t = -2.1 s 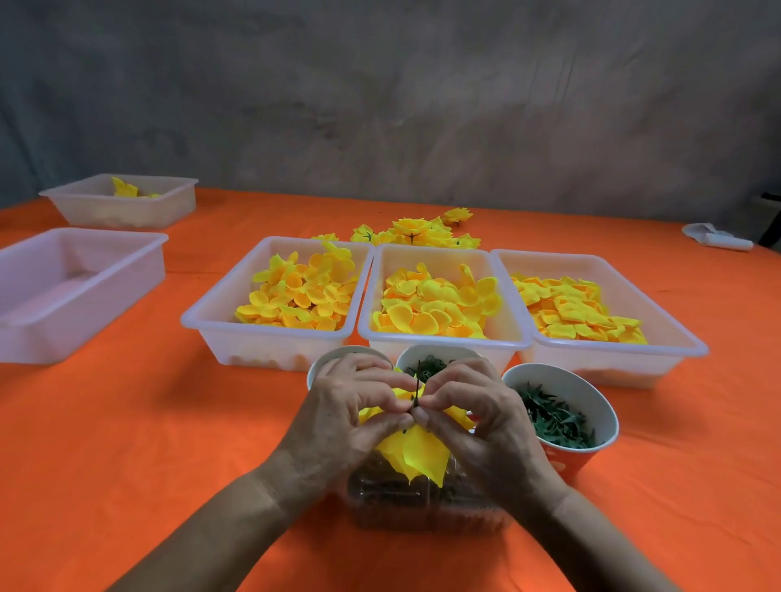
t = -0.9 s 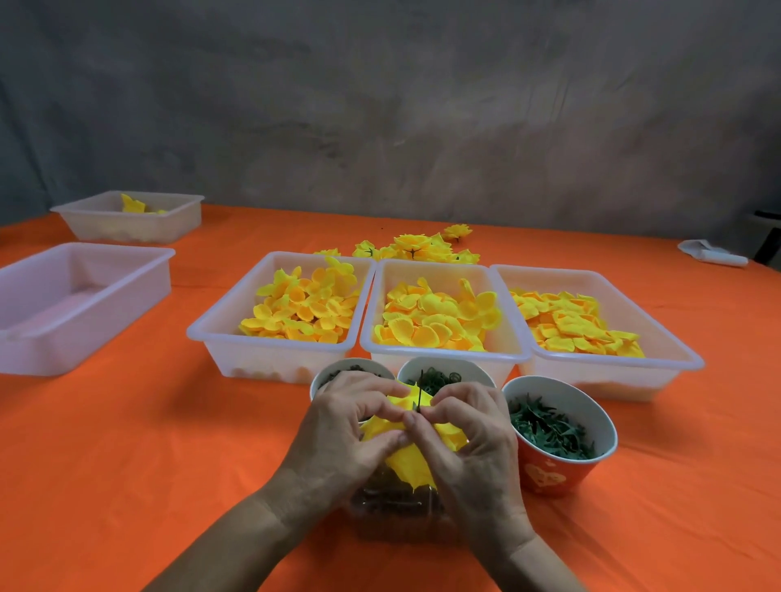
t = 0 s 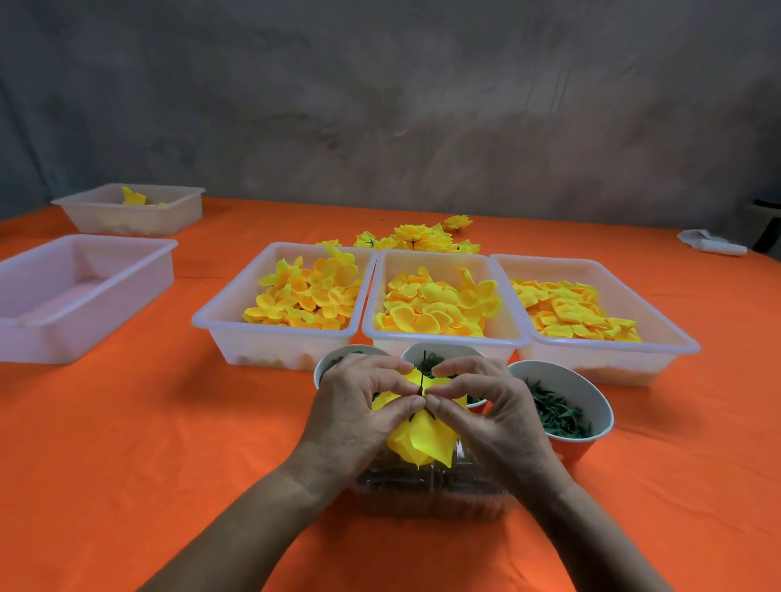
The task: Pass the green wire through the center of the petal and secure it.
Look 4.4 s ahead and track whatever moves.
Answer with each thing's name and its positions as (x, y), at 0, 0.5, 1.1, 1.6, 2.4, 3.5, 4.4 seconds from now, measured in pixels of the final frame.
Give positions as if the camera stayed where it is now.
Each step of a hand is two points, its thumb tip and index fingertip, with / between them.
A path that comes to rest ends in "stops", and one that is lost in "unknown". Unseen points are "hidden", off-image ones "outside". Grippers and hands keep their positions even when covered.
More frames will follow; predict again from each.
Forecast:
yellow fabric rose with green stem: (421, 422) (420, 421) (419, 419) (420, 419) (419, 419) (419, 424) (415, 401)
left hand: (422, 397)/(420, 384) (424, 400)/(422, 396) (422, 401)/(424, 385) (424, 395)/(424, 392) (423, 400)/(421, 391) (416, 392)/(421, 368) (362, 367)/(373, 375)
right hand: (420, 402)/(421, 400) (421, 401)/(420, 401) (416, 394)/(416, 395) (417, 394)/(415, 398) (413, 397)/(419, 403) (408, 400)/(410, 390) (413, 377)/(411, 377)

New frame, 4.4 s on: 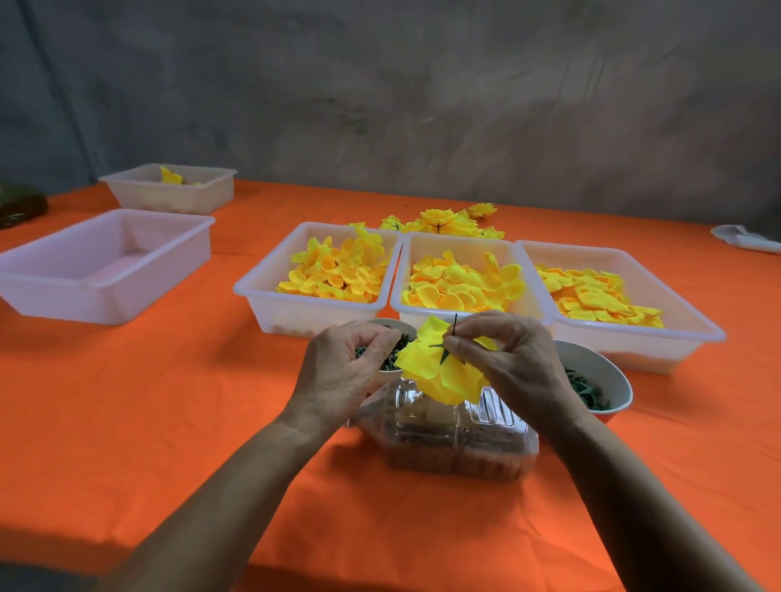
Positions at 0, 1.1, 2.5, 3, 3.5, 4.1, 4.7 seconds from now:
yellow fabric rose with green stem: (444, 363) (470, 300) (506, 288) (500, 284) (487, 277) (487, 273) (495, 268)
left hand: (395, 330)/(405, 339) (460, 336)/(465, 326) (465, 276)/(453, 267) (475, 270)/(461, 269) (462, 258)/(455, 252) (464, 240)/(456, 253) (461, 225)/(462, 246)
right hand: (443, 341)/(441, 340) (481, 277)/(482, 282) (497, 290)/(497, 289) (497, 289)/(487, 288) (487, 299)/(471, 304) (477, 294)/(473, 298) (488, 295)/(483, 295)

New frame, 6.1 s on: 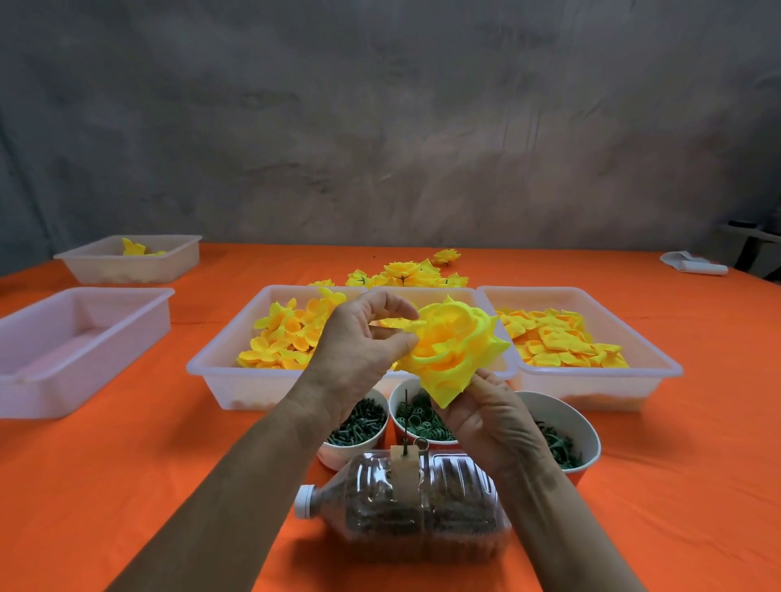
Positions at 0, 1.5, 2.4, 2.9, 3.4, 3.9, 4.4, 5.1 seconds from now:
yellow fabric rose with green stem: (449, 347) (447, 348) (441, 346) (439, 338) (434, 317) (442, 304) (441, 294) (409, 253)
left hand: (419, 337)/(421, 316) (428, 338)/(410, 315) (408, 337)/(400, 334) (394, 316)/(393, 321) (387, 298)/(397, 315) (422, 305)/(410, 308) (387, 290)/(396, 302) (372, 293)/(382, 300)
right hand: (450, 363)/(432, 345) (441, 370)/(437, 360) (435, 371)/(425, 370) (431, 364)/(424, 362) (428, 341)/(430, 341) (436, 328)/(435, 318) (433, 314)/(433, 311) (401, 266)/(404, 266)

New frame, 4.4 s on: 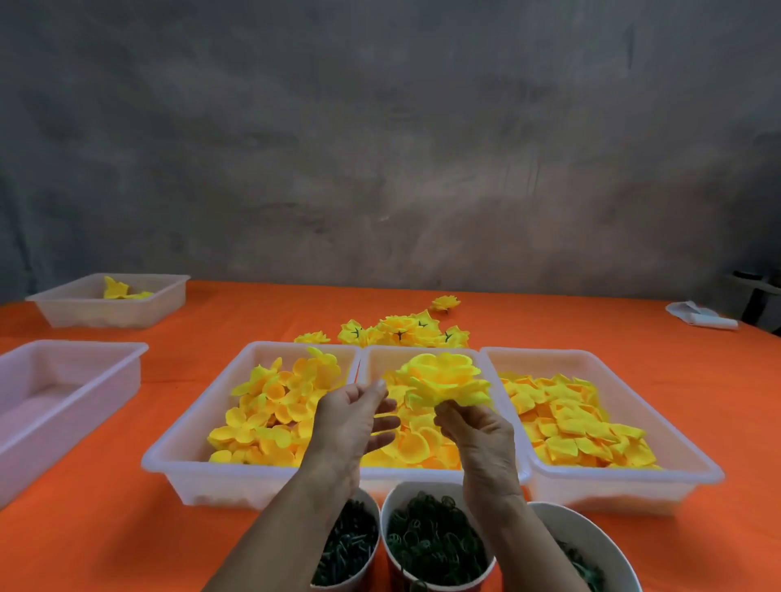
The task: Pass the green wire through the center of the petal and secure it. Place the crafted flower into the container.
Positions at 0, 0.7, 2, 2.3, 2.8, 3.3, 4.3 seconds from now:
yellow fabric rose with green stem: (444, 380) (408, 316) (364, 320) stops
left hand: (381, 378)/(391, 392) (364, 369)/(376, 378) (273, 415)/(267, 411) (287, 436)/(275, 426) (313, 421)/(297, 405) (298, 381)/(295, 390) (318, 383)/(310, 385)
right hand: (434, 404)/(434, 403) (398, 330)/(402, 329) (380, 390)/(368, 388) (364, 384)/(353, 382) (354, 387)/(342, 384) (331, 374)/(346, 358) (322, 381)/(315, 385)

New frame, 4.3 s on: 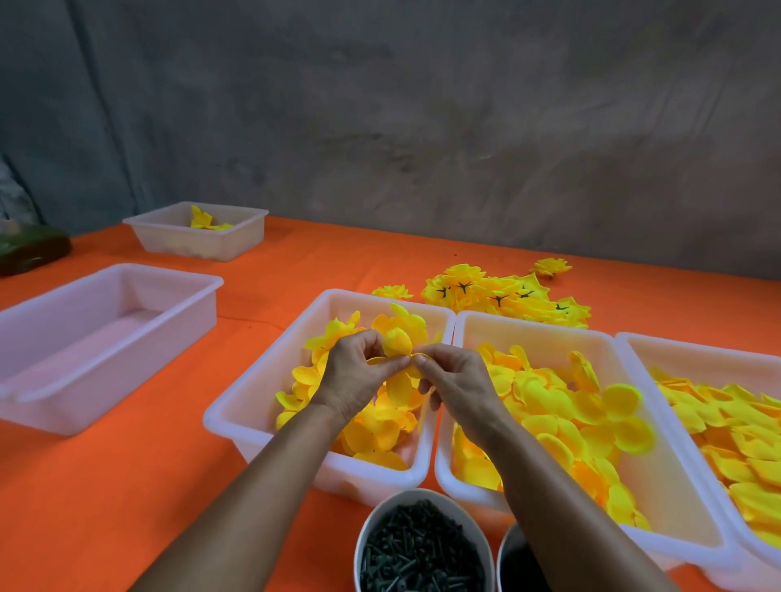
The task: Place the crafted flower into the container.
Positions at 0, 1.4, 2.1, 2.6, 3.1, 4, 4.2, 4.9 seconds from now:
small yellow fabric petal piece: (395, 354) (404, 371) (403, 361) (404, 358) (396, 366) (380, 355) (365, 342) (367, 358)
left hand: (408, 355)/(396, 355) (411, 363)/(396, 355) (397, 350)/(396, 356) (402, 345)/(397, 361) (409, 352)/(376, 362) (380, 346)/(381, 329) (361, 335)/(368, 327) (378, 332)/(365, 346)
right hand: (413, 354)/(404, 357) (404, 362)/(411, 369) (419, 345)/(429, 355) (416, 349)/(423, 352) (397, 367)/(405, 348) (433, 342)/(437, 336) stops

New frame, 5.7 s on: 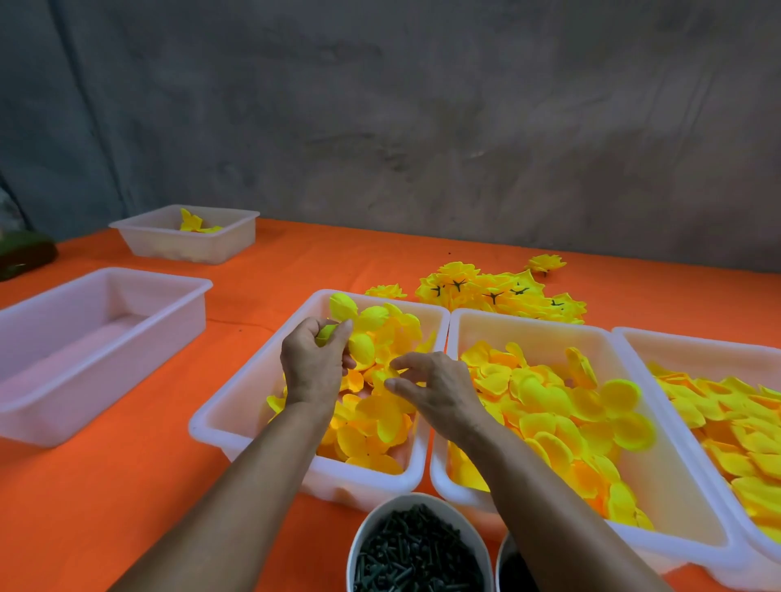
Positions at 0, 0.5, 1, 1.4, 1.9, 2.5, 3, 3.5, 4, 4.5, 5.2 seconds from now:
small yellow fabric petal piece: (351, 326) (358, 337) (374, 348) (382, 357) (391, 366) (384, 377) (382, 392) hidden hidden hidden hidden
yellow four-lobed fabric petal piece: hidden hidden hidden hidden hidden hidden hidden (515, 444) (513, 414) (525, 406) (523, 401)
left hand: (344, 321)/(342, 323) (362, 332)/(353, 341) (369, 348)/(364, 341) (376, 363)/(375, 355) (388, 369)/(381, 367) (370, 390)/(370, 377) (360, 394)/(369, 384) (476, 371)/(484, 365) (503, 397)/(507, 372) (528, 402)/(515, 380) (514, 388)/(500, 366)
right hand: (382, 374)/(388, 358) (387, 384)/(401, 336) (455, 344)/(456, 333) (586, 373)/(578, 373) (564, 383)/(562, 393) (560, 385)/(562, 404) (543, 404)/(548, 411) (522, 459)/(514, 435) (530, 413)/(529, 406) (541, 406)/(553, 421) (544, 402)/(564, 423)

